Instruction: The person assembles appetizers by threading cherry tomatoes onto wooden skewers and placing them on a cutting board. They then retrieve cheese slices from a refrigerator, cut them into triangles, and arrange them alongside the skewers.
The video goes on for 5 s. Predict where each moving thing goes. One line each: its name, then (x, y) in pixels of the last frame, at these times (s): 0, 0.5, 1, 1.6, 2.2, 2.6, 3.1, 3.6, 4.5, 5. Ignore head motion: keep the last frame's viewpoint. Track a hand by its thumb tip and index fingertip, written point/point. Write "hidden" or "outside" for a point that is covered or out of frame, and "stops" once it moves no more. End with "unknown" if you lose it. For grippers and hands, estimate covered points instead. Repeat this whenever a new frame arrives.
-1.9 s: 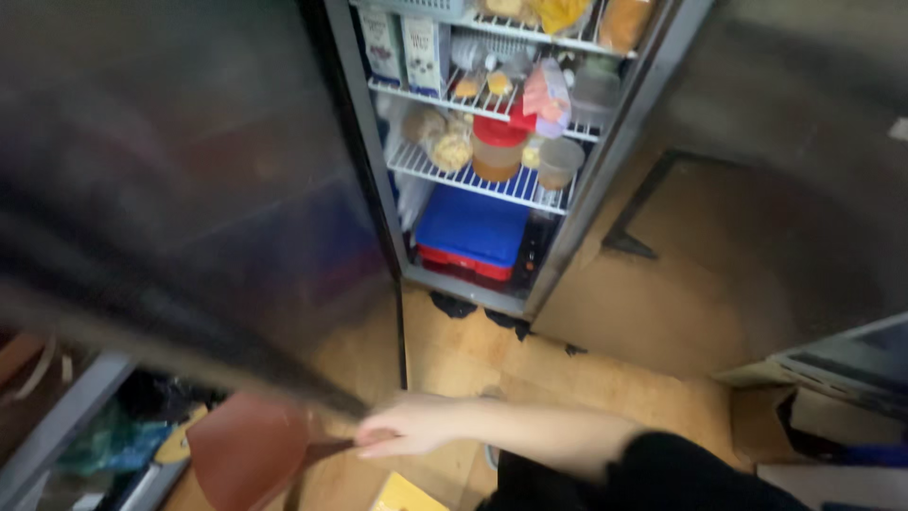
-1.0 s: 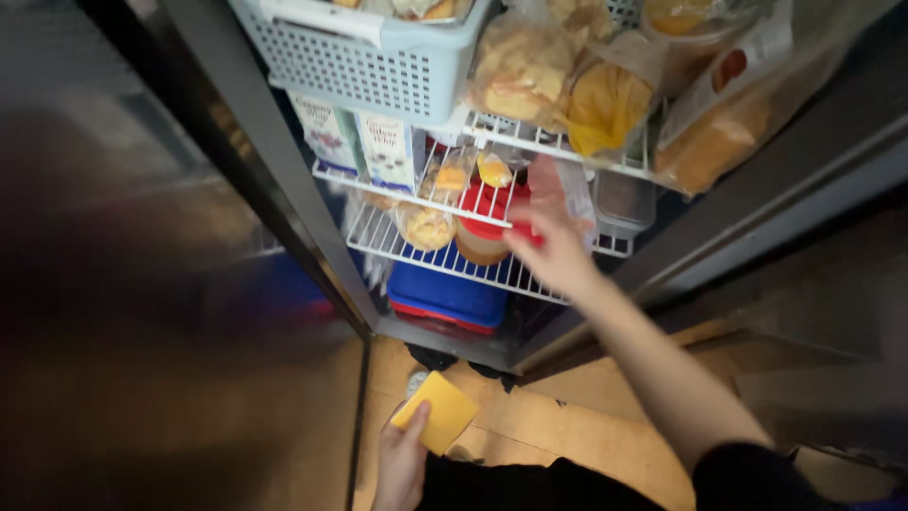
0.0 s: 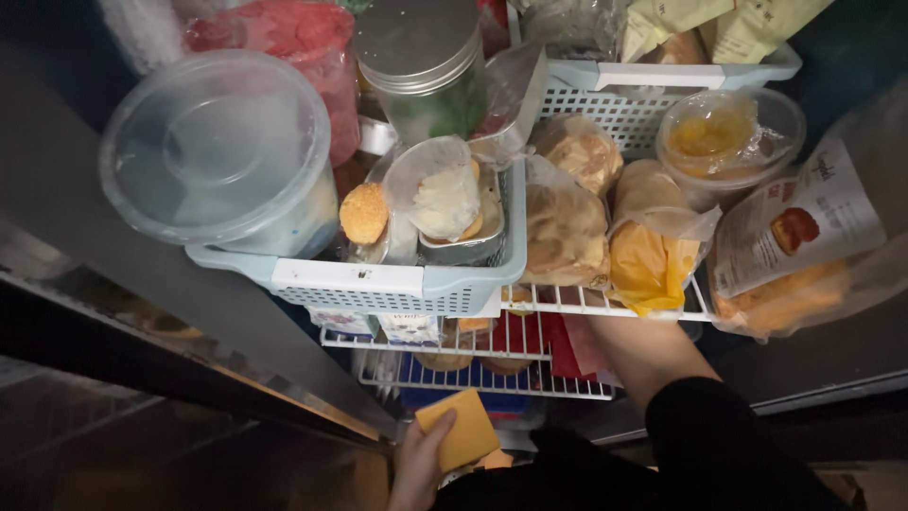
stack of yellow cheese slices: (458, 429) (456, 417) (458, 412) (478, 405) (511, 391) (474, 382) (503, 387) (504, 391) (460, 400) (438, 398)
pink and red plastic packet: (579, 348) (579, 348) (579, 348) (579, 348) (579, 348) (579, 348) (584, 326) (575, 333) (579, 414) (568, 387)
left hand: (447, 413)/(454, 407) (446, 399)/(454, 395) (447, 395)/(457, 390) (473, 390)/(477, 385) (508, 376)/(513, 364) (478, 370)/(477, 358) (509, 375)/(507, 362) (511, 380)/(507, 370) (465, 385)/(461, 381) (440, 383)/(439, 378)
right hand: (518, 235)/(524, 209) (520, 233)/(527, 204) (517, 235)/(526, 202) (522, 239)/(534, 203) (534, 249)/(549, 210) (571, 302)/(589, 255) (585, 373)/(607, 317) (591, 383)/(580, 346) (624, 464)/(616, 450) (597, 417)/(590, 407)

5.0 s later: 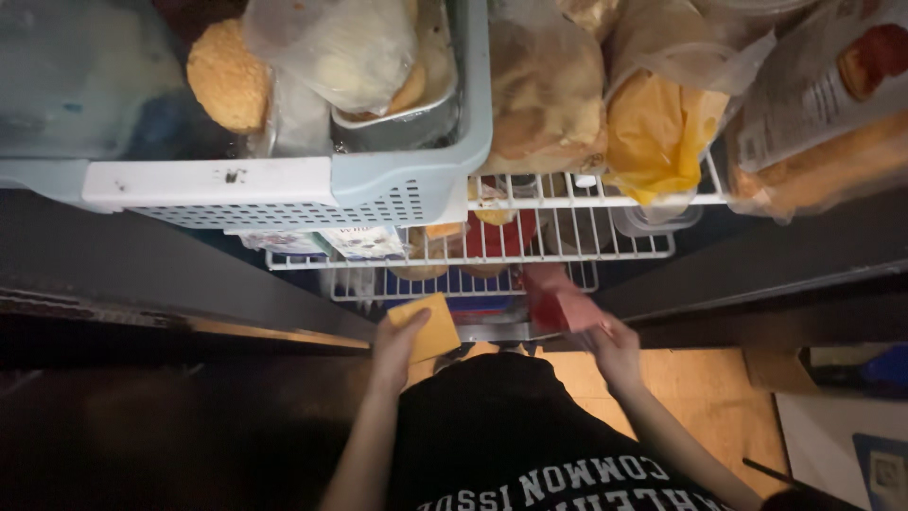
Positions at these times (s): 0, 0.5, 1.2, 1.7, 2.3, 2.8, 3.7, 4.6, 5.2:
stack of yellow cheese slices: (426, 328) (447, 321) (466, 327) (419, 369) (393, 419) (397, 377) (425, 342) (418, 325) (420, 320)
pink and red plastic packet: (562, 302) (537, 239) (519, 264) (445, 329) (342, 290) (398, 290) (539, 230) stops
clear plastic cup with wrap: hidden hidden hidden hidden hidden hidden hidden (580, 210) outside
left hand: (426, 313)/(425, 306) (451, 308)/(447, 297) (467, 310)/(467, 305) (412, 346)/(410, 331) (384, 404)/(381, 400) (390, 366)/(388, 361) (426, 329)/(422, 321) (409, 309)/(413, 299) (414, 301)/(413, 292)
right hand: (591, 327)/(584, 317) (570, 265)/(563, 244) (573, 287)/(566, 285) (522, 335)/(513, 324) (375, 290)/(371, 268) (443, 291)/(437, 281) (554, 269)/(547, 273) (578, 296)/(586, 180) (577, 394)/(550, 360)

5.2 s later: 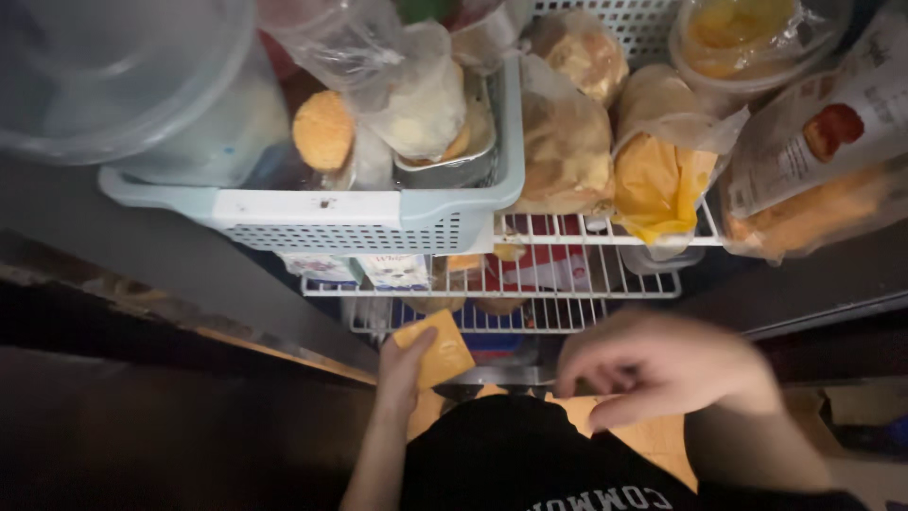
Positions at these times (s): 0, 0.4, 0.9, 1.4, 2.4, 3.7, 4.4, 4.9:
small clear bag of orange pastries: (480, 258) (466, 268) (491, 265) (623, 223) outside (672, 85) (570, 102) (585, 104)
left hand: (430, 331)/(430, 322) (437, 338)/(437, 331) (439, 339)/(440, 331) (441, 334)/(445, 327) stops
right hand: (589, 412)/(563, 381) (448, 275)/(467, 252) (496, 261)/(499, 250) (641, 237)/(641, 229) outside (661, 104)/(664, 84) (579, 103)/(580, 93) (708, 188)/(709, 181)

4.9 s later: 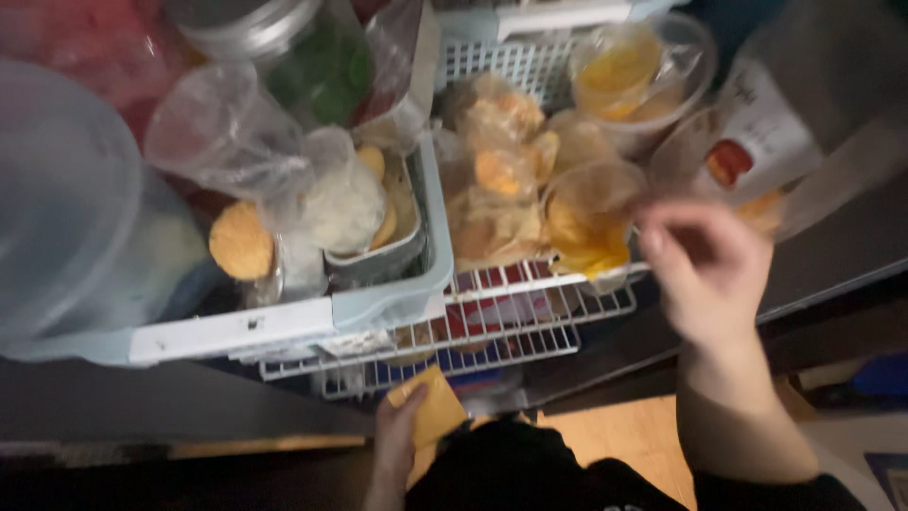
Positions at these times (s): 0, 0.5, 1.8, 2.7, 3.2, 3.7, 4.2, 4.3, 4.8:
stack of yellow cheese slices: (428, 405) (427, 405) (414, 375) (387, 396) (354, 470) (383, 497) (392, 453) (398, 443) (427, 420)
plastic Revive drink bottle: hidden hidden hidden (506, 339) (394, 377) (373, 375) (461, 395) (500, 397) hidden
left hand: (422, 389)/(423, 381) (421, 387)/(423, 380) (413, 358)/(406, 342) (382, 379)/(371, 358) (343, 460)/(332, 456) (374, 493)/(363, 488) (382, 446)/(374, 434) (391, 432)/(386, 420) (427, 409)/(420, 394)
right hand: (633, 235)/(633, 227) (509, 297)/(513, 278) (447, 281)/(446, 253) (592, 351)/(595, 338) (439, 393)/(439, 386) (398, 402)/(414, 377) (513, 406)/(517, 418) (564, 417)/(558, 427) (579, 339)/(570, 342)

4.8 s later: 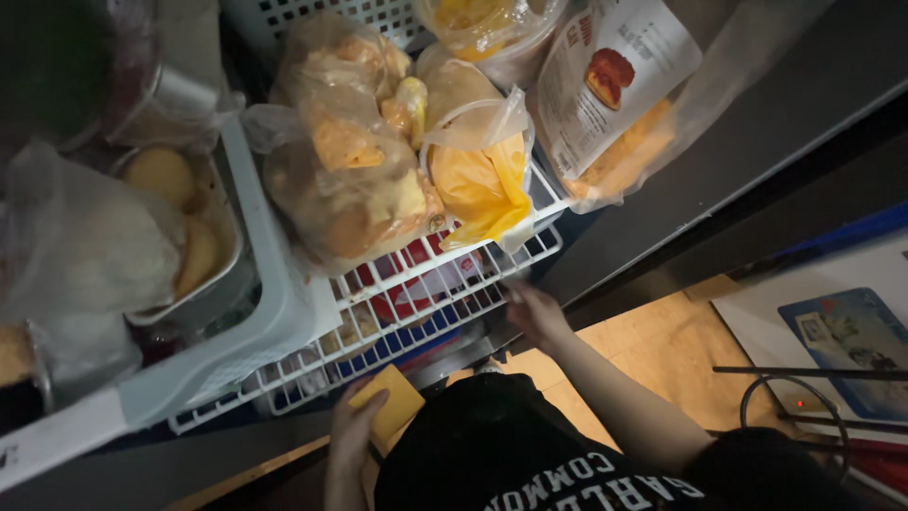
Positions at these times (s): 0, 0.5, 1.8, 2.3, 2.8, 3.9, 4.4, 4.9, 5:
stack of yellow cheese slices: (389, 403) (385, 413) (345, 384) (305, 396) (362, 459) (415, 465) (390, 371) (422, 477) outside
single wrapped cheese slice: hidden hidden hidden (353, 360) (353, 360) (442, 337) (529, 340) (487, 375) (481, 401)
light blue basket of cheese packets: hidden hidden (399, 280) (428, 311) (416, 338) (416, 338) (402, 261) (380, 269) (380, 269)
left hand: (385, 393)/(376, 379) (382, 404)/(373, 391) (345, 381)/(325, 339) (317, 390)/(290, 354) (364, 463)/(352, 408) (420, 477)/(410, 405) (393, 370)/(353, 309) (415, 476)/(378, 461) outside
right hand: (518, 284)/(511, 289) (468, 362)/(461, 358) (443, 271)/(459, 243) (490, 341)/(507, 304) (443, 365)/(428, 340) (482, 315)/(473, 308) (535, 331)/(520, 323) (488, 358)/(472, 362) (495, 396)/(472, 392)

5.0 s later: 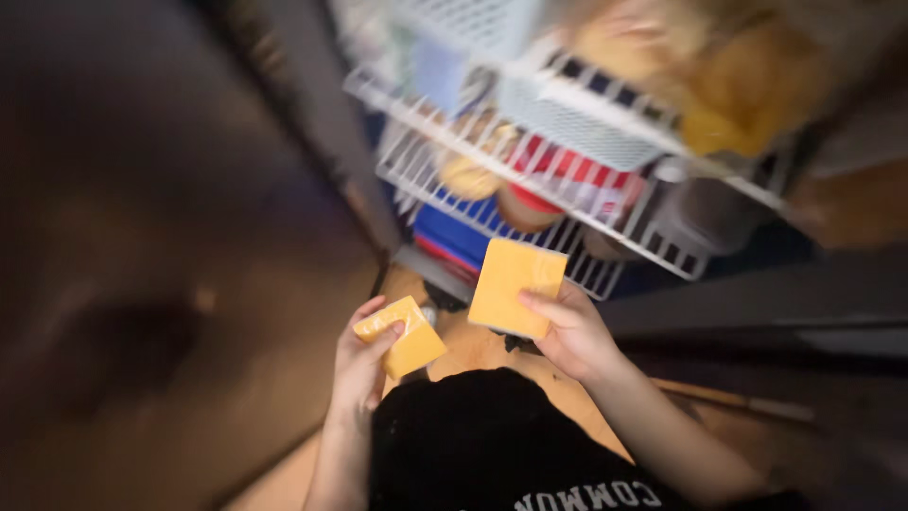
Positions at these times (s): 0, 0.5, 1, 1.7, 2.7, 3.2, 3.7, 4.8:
steel refrigerator door: (156, 270) (156, 270) (249, 371) hidden hidden hidden hidden hidden
stack of yellow cheese slices: (402, 336) outside outside outside outside outside outside outside
single wrapped cheese slice: (516, 288) outside outside hidden outside outside stops
left hand: (399, 327)/(382, 299) outside outside outside outside outside outside outside
right hand: (531, 294)/(516, 277) outside outside outside outside outside outside outside

